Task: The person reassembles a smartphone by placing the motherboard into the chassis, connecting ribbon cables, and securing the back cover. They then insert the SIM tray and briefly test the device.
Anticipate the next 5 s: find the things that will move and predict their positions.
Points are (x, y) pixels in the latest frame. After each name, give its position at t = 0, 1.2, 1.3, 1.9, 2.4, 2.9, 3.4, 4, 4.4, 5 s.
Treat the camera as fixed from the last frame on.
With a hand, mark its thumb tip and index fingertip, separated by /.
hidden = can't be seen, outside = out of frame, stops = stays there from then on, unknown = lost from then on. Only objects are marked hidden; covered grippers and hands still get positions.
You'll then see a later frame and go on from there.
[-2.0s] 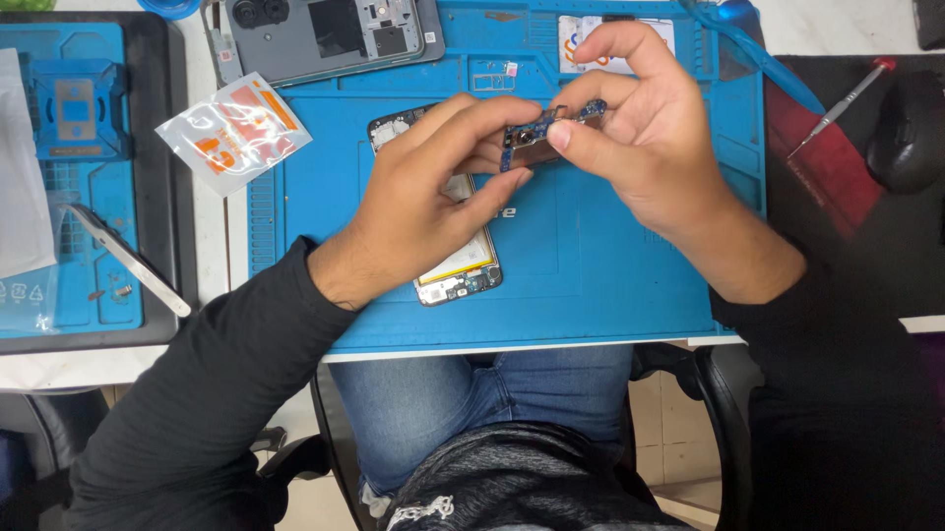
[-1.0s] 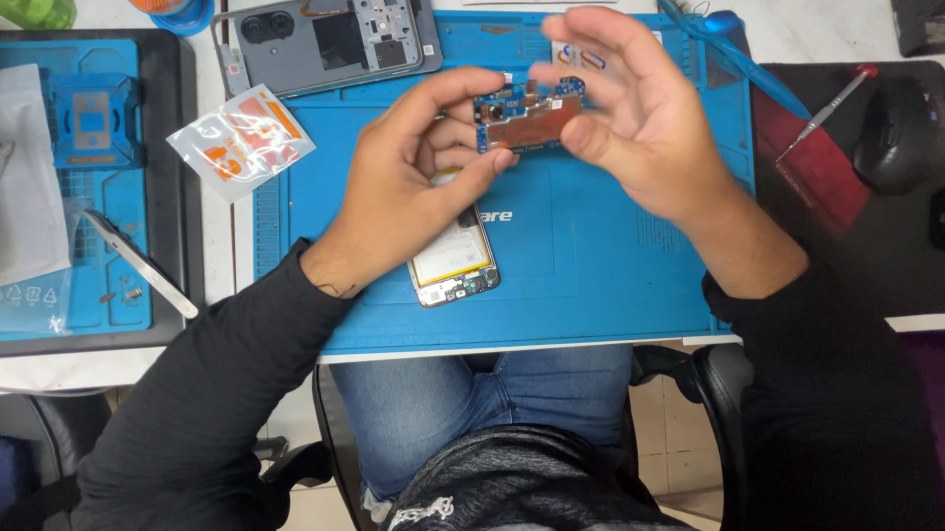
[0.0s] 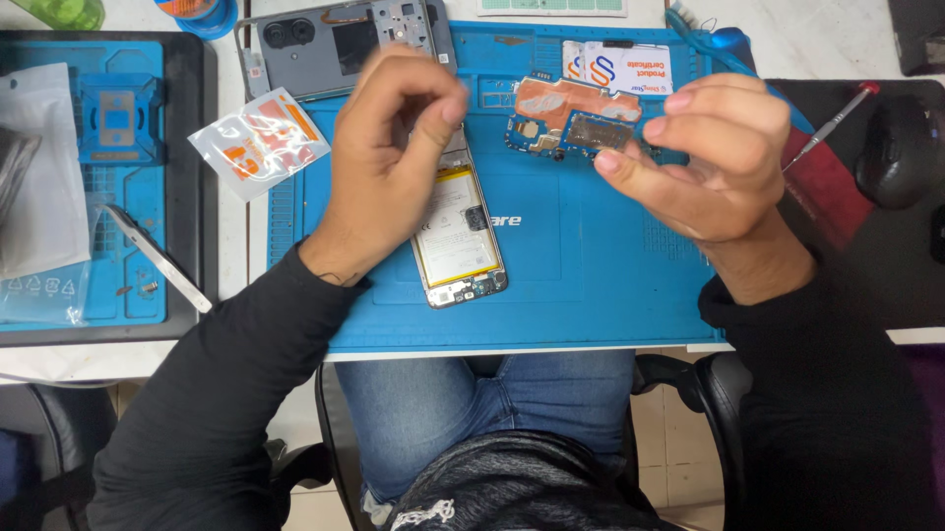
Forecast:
blue motherboard with copper shield: (576, 119) (449, 292) (452, 289) (652, 9) (620, 32) (599, 38) (572, 65) (564, 76) (536, 132) (530, 137)
open phone chassis with battery: (449, 211) (454, 199) (467, 194) (508, 177) (496, 181) (502, 181) (516, 200) stops
left hand: (461, 103)/(450, 93) (447, 108)/(427, 99) (451, 129)/(442, 98) (503, 161)/(512, 81) (509, 134)/(508, 87) (518, 155)/(510, 92) (530, 179)/(524, 106) stops
right hand: (604, 155)/(595, 165) (493, 292)/(499, 277) (493, 290)/(500, 274) (694, 34)/(693, 21) (667, 47)/(652, 47) (654, 53)/(643, 49) (632, 74)/(619, 67) (623, 83)/(609, 65) (594, 122)/(580, 104) (588, 124)/(578, 106)

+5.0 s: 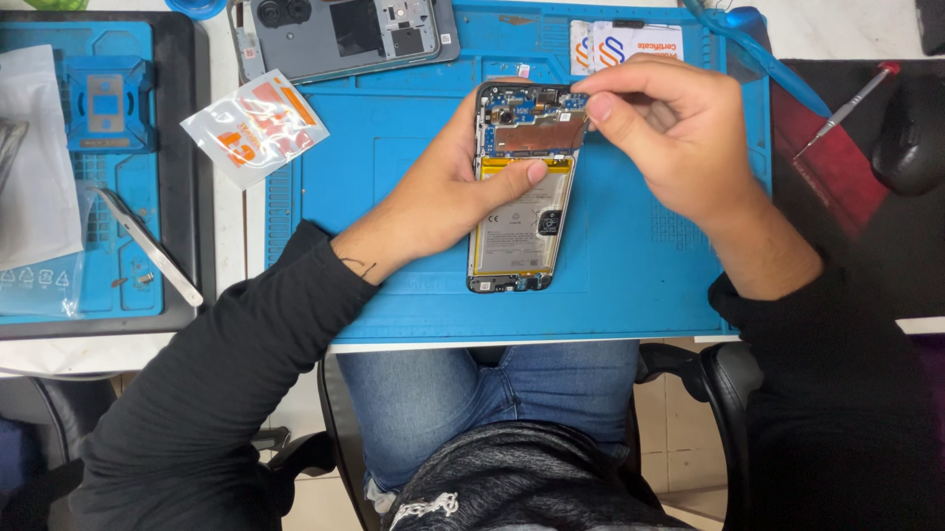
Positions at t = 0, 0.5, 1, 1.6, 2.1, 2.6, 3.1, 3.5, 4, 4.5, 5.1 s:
blue motherboard with copper shield: (534, 122) (531, 122) (540, 128) (543, 135) stops
left hand: (537, 171)/(532, 91) (539, 167)/(535, 96) (546, 172)/(544, 91) (489, 106)/(534, 87) (485, 107)/(532, 91) (495, 113)/(529, 90) (486, 116)/(525, 99) (497, 113)/(521, 104) (481, 105)/(514, 94) (496, 110)/(513, 100) (495, 104)/(512, 92)
right hand: (595, 109)/(584, 90) (590, 110)/(584, 90) (597, 113)/(592, 101) (607, 116)/(597, 97) (603, 117)/(599, 105) (603, 118)/(598, 93) (605, 117)/(571, 100) (603, 115)/(570, 100) (600, 126)/(591, 95) (605, 108)/(573, 97) (586, 116)/(564, 105)

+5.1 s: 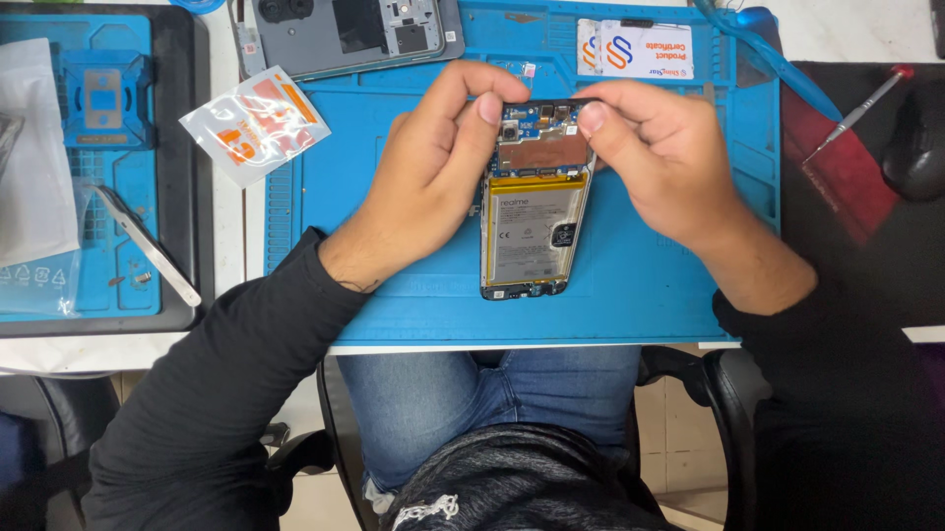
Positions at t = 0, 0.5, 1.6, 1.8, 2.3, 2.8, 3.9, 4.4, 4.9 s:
left hand: (500, 103)/(516, 92) (530, 149)/(531, 97) (538, 161)/(538, 111) (541, 160)/(542, 107) (541, 162)/(536, 117) (537, 162)/(544, 108) (533, 152)/(534, 101) stops
right hand: (591, 117)/(569, 105) (591, 143)/(567, 99) (590, 121)/(568, 122) (569, 124)/(566, 123) (567, 119)/(568, 127) (592, 121)/(570, 118) (557, 179)/(554, 107) (555, 177)/(553, 104) (536, 172)/(551, 93)

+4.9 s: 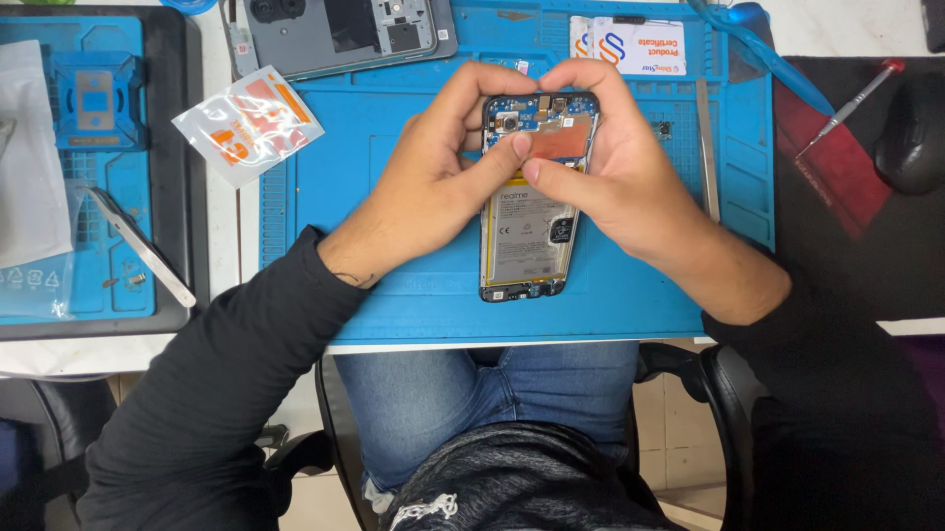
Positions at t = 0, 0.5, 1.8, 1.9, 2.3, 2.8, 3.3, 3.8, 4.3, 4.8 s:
blue motherboard with copper shield: (540, 131) (540, 131) (546, 127) (542, 125) (542, 126) (532, 124) (530, 120) (529, 121) (536, 135) (534, 163)
open phone chassis with battery: (532, 199) (532, 199) (535, 195) (530, 194) (531, 195) (523, 191) (521, 188) (521, 190) (523, 199) (522, 221)
left hand: (526, 144)/(529, 94) (526, 140)/(527, 93) (523, 172)/(533, 115) (519, 167)/(527, 106) (519, 170)/(528, 114) (520, 147)/(522, 104) (520, 143)/(521, 103) (520, 147)/(522, 107) (521, 163)/(523, 122) (518, 193)/(523, 143)
right hand: (531, 170)/(545, 90) (530, 166)/(546, 90) (550, 173)/(553, 85) (573, 175)/(554, 75) (577, 170)/(552, 80) (604, 172)/(592, 116) (585, 166)/(589, 111) (587, 151)/(588, 111) (595, 161)/(620, 111) (599, 171)/(603, 146)

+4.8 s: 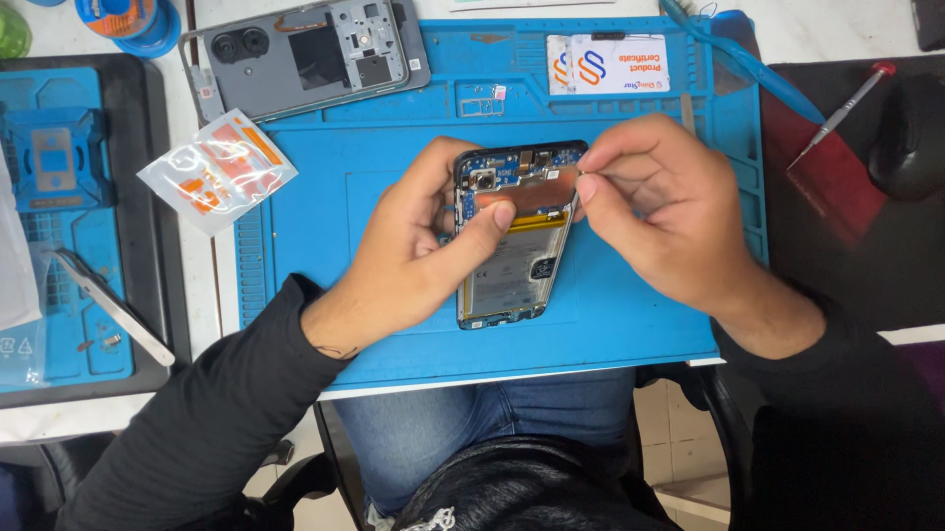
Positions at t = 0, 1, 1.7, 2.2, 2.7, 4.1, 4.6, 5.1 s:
blue motherboard with copper shield: (518, 184) (526, 203) (528, 212) (530, 217) (521, 188) (509, 218) (505, 227) (504, 243)
open phone chassis with battery: (509, 243) (513, 255) (520, 256) (525, 256) (512, 243) (503, 282) (500, 285) (501, 297)
long straight metal tweezers: (687, 115) (687, 115) (687, 115) (687, 115) (687, 115) (751, 125) (742, 178) (740, 188)
left hand: (504, 216)/(506, 164) (507, 232)/(504, 192) (517, 243)/(510, 197) (523, 246)/(513, 204) (512, 218)/(506, 167) (524, 225)/(528, 192) (532, 232)/(524, 201) (553, 242)/(532, 220)
right hand: (586, 189)/(588, 163) (608, 192)/(592, 164) (606, 193)/(596, 172) (608, 191)/(596, 173) (604, 169)/(579, 143) (659, 165)/(709, 117) (653, 196)/(710, 156) (666, 213)/(722, 163)

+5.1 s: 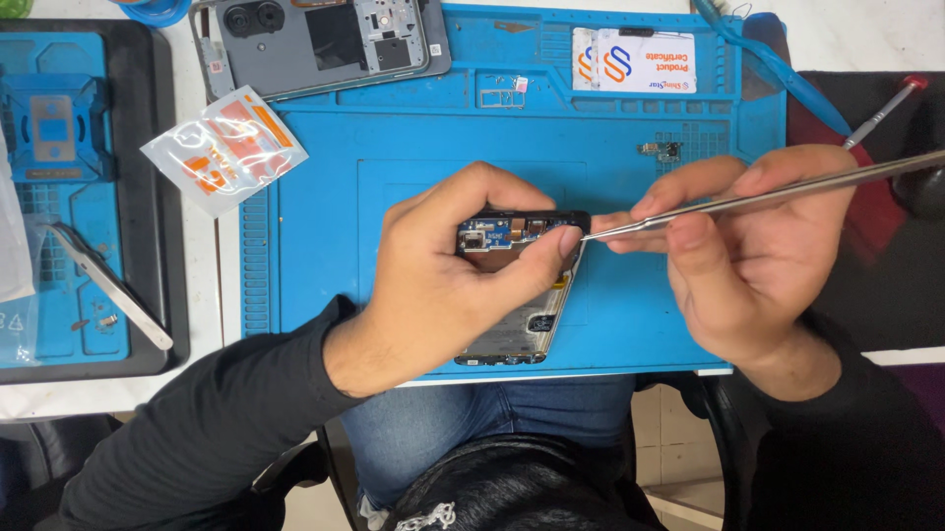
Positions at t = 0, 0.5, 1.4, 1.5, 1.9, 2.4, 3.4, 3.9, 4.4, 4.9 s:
blue motherboard with copper shield: (517, 240) (515, 246) (515, 248) (513, 247) (515, 242) (519, 241) (516, 209) (529, 208) (527, 205) (528, 187)
open phone chassis with battery: (511, 295) (509, 299) (507, 301) (507, 300) (508, 298) (510, 295) (511, 274) (520, 273) (517, 270) (519, 254)
long straight metal tweezers: (768, 196) (767, 232) (767, 245) (767, 248) (767, 239) (768, 222) (640, 144) (647, 145) (647, 135) (611, 125)
left hand: (567, 242)/(547, 218) (569, 250)/(542, 229) (569, 250)/(542, 229) (569, 247)/(539, 229) (562, 238)/(539, 220) (552, 248)/(540, 214) (542, 202)/(530, 179) (553, 204)/(543, 179) (555, 201)/(542, 178) (547, 194)/(529, 154)
right hand: (684, 217)/(745, 170) (687, 243)/(739, 201) (684, 251)/(742, 211) (679, 248)/(741, 208) (673, 241)/(744, 204) (677, 222)/(742, 196) (592, 236)/(580, 173) (587, 226)/(572, 183) (581, 216)/(572, 190) (595, 183)/(576, 165)

